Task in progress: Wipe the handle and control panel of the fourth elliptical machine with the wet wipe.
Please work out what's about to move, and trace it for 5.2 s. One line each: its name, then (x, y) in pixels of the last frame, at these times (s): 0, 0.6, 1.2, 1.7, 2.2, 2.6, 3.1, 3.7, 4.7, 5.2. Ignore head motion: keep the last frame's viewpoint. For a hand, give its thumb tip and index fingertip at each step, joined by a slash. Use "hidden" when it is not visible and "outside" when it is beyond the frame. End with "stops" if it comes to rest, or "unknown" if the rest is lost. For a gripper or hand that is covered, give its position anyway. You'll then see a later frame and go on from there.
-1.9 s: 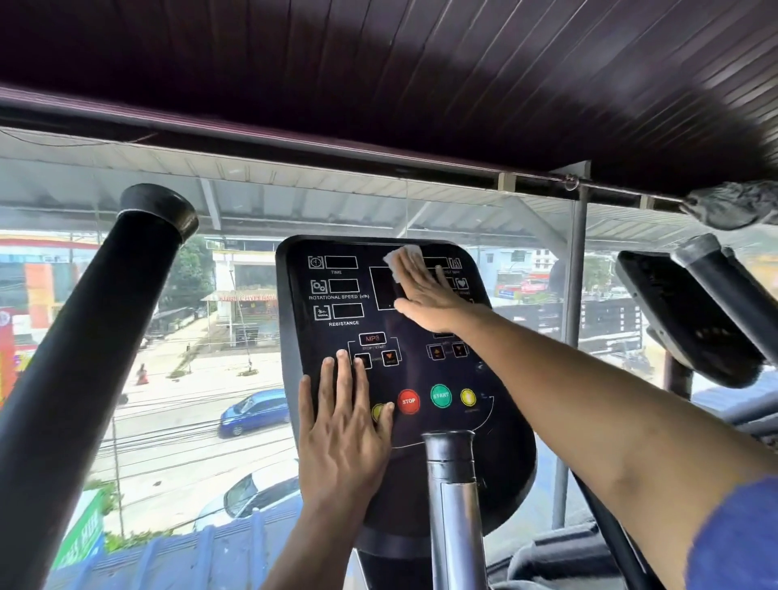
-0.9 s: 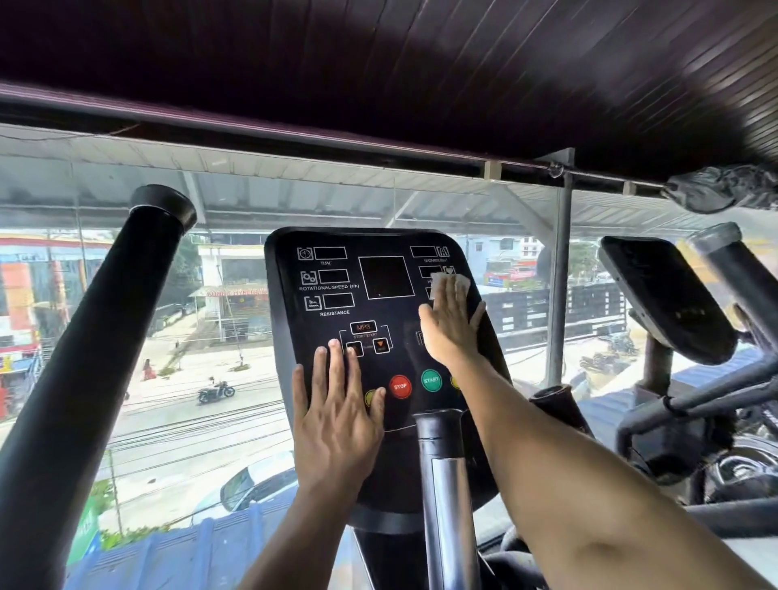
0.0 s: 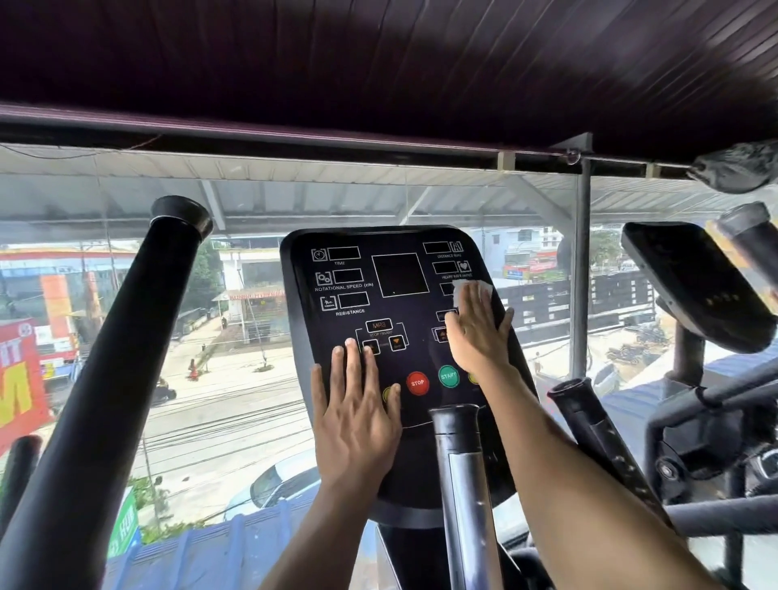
white wet wipe: (472, 292) (460, 275) (415, 258) (407, 265) (350, 260) (304, 278) (307, 263) (337, 292) (377, 334) (360, 323)
left hand: (391, 383)/(360, 351) (390, 383)/(361, 352) (385, 383)/(362, 350) (387, 379)/(362, 352) (384, 385)/(361, 355) (376, 385)/(362, 365) (352, 388)/(306, 361) (339, 397)/(306, 364) (324, 409)/(308, 372) (329, 409)/(311, 373)
right hand: (453, 311)/(467, 283) (441, 296)/(456, 267) (396, 289)/(409, 252) (388, 296)/(397, 257) (356, 302)/(344, 258) (321, 324)/(297, 277) (320, 310)/(302, 264) (349, 340)/(331, 290) (386, 382)/(372, 324) (370, 374)/(357, 319)

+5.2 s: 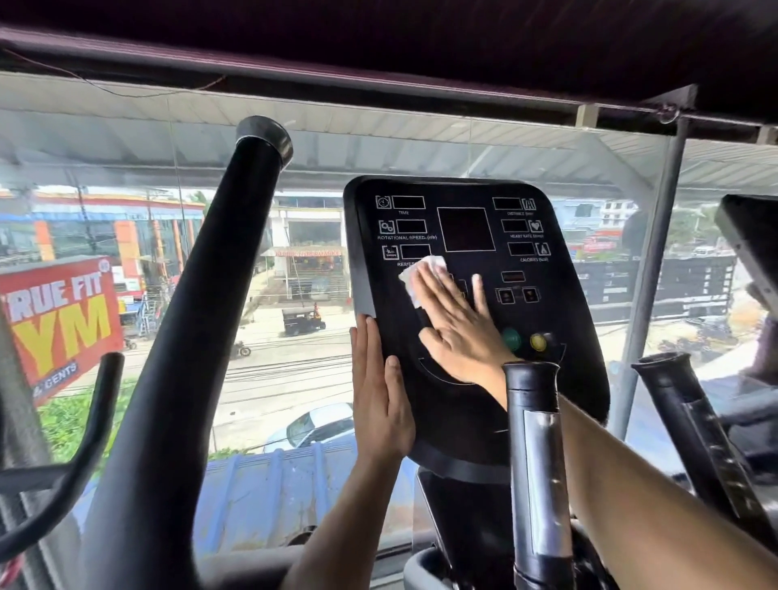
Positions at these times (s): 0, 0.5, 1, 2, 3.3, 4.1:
white wet wipe: (423, 276) (445, 278) (467, 282) (504, 268) (520, 241) (573, 282)
left hand: (388, 357)/(370, 321) (390, 358)/(369, 322) (416, 333)/(375, 300) (462, 357)/(456, 313) (470, 367)/(477, 320) (486, 381)/(483, 324)
right hand: (429, 329)/(419, 271) (450, 324)/(445, 269) (457, 319)/(465, 270) (479, 299)/(498, 258) (503, 251)/(519, 248) (565, 322)/(581, 280)

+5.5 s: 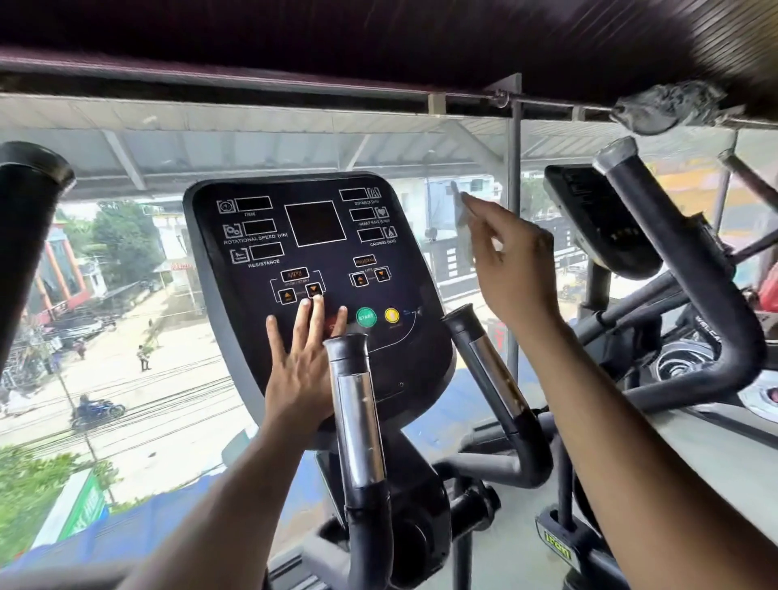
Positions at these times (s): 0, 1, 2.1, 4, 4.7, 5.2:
white wet wipe: (458, 204) (430, 299) (438, 297) hidden (393, 420) (430, 337)
left hand: (350, 355)/(337, 310) (350, 353)/(337, 307) (351, 353)/(340, 306) (347, 348)/(335, 305) (326, 364)/(330, 324) (328, 352)/(327, 319)
right hand: (471, 225)/(457, 200) (409, 320)/(432, 296) (430, 307)/(434, 294) (456, 357)/(451, 352) (391, 437)/(391, 430) (434, 348)/(433, 335)

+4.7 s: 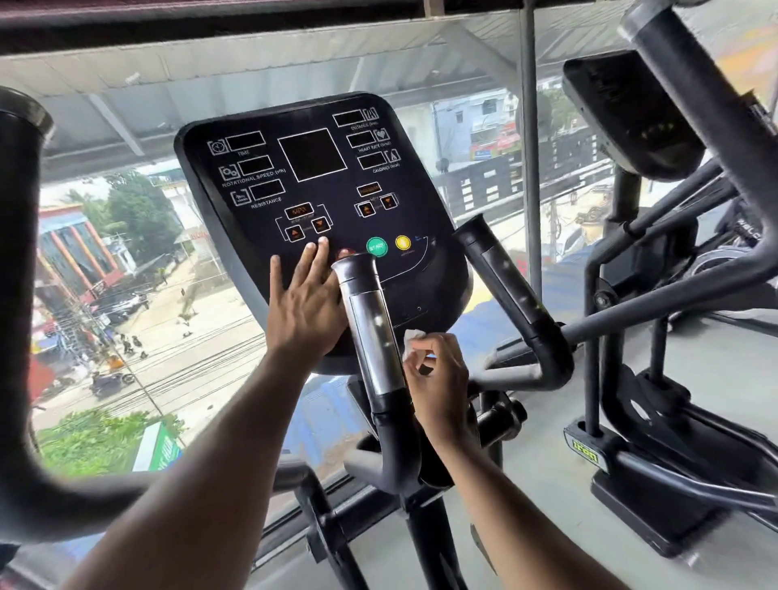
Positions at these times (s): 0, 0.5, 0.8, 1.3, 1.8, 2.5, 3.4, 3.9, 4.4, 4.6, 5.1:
white wet wipe: (415, 342) (445, 261) (420, 267) (425, 228) (412, 202) (365, 179) (312, 188) (241, 196) (284, 239) (299, 268) (283, 259)
left hand: (343, 294)/(342, 257) (342, 281)/(338, 252) (340, 279)/(338, 250) (333, 277)/(337, 248) (317, 272)/(296, 251) (282, 272)/(245, 246) (263, 283)/(233, 261) (264, 286)/(235, 263) stops
right hand: (414, 358)/(413, 351) (450, 271)/(448, 258) (406, 306)/(427, 266) (395, 262)/(432, 233) (385, 237)/(413, 201) (350, 229)/(359, 183) (309, 243)/(302, 191) (268, 253)/(240, 203) (301, 289)/(273, 231) (336, 336)/(312, 293) (307, 317)/(273, 265)

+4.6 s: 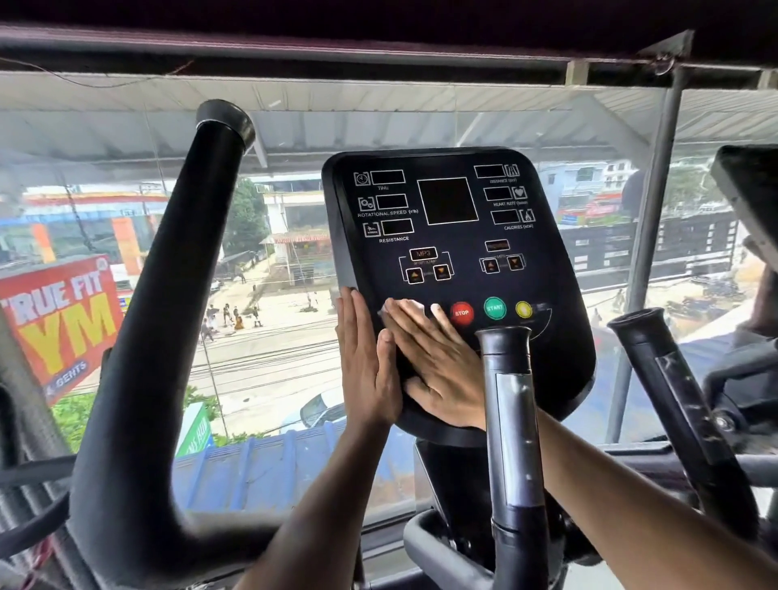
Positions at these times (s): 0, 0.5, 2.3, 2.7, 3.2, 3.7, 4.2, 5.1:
white wet wipe: (405, 310) (401, 301) hidden (438, 358) (553, 372) (575, 368) (535, 404) (481, 380)
right hand: (426, 391)/(412, 339) (410, 367)/(389, 305) unknown

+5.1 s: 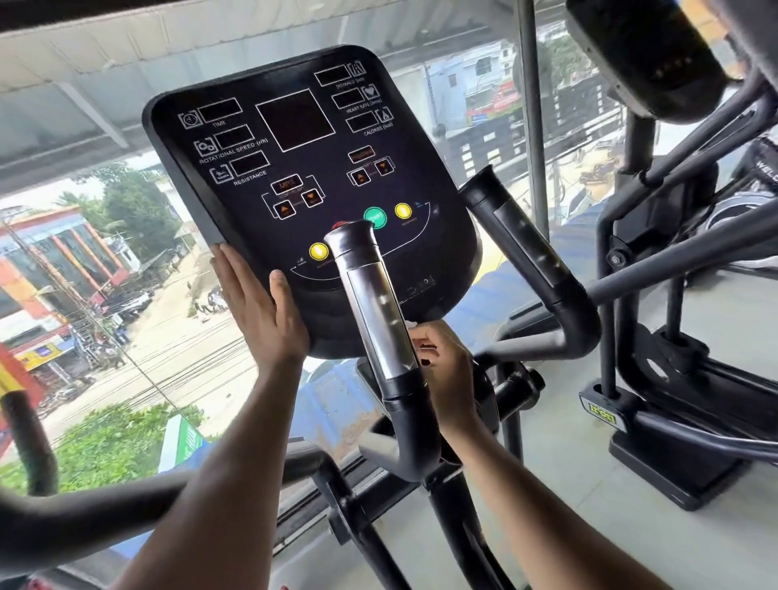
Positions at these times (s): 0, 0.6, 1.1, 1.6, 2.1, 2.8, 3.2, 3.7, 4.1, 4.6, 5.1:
white wet wipe: (379, 289) (348, 286) (413, 257) (354, 297) (383, 324) (290, 327) (246, 286) (205, 227) (219, 255) (162, 145) (235, 223)
left hand: (270, 271)/(226, 248) (267, 271)/(225, 249) (257, 271)/(218, 248) (259, 274)/(226, 248) (259, 291)/(233, 263) (191, 346)/(180, 320) (207, 374)/(179, 350) (283, 332)/(243, 307) (288, 313)/(246, 291) (278, 304)/(239, 278) (249, 313)/(239, 283)
right hand: (413, 336)/(415, 331) (378, 321)/(369, 287) (408, 290)/(401, 258) (356, 345)/(341, 296) (425, 350)/(391, 324) (323, 358)/(281, 335) (296, 328)/(257, 316) (245, 248)/(209, 243) (256, 276)/(224, 278) (194, 187)/(164, 167) (272, 261)/(225, 226)

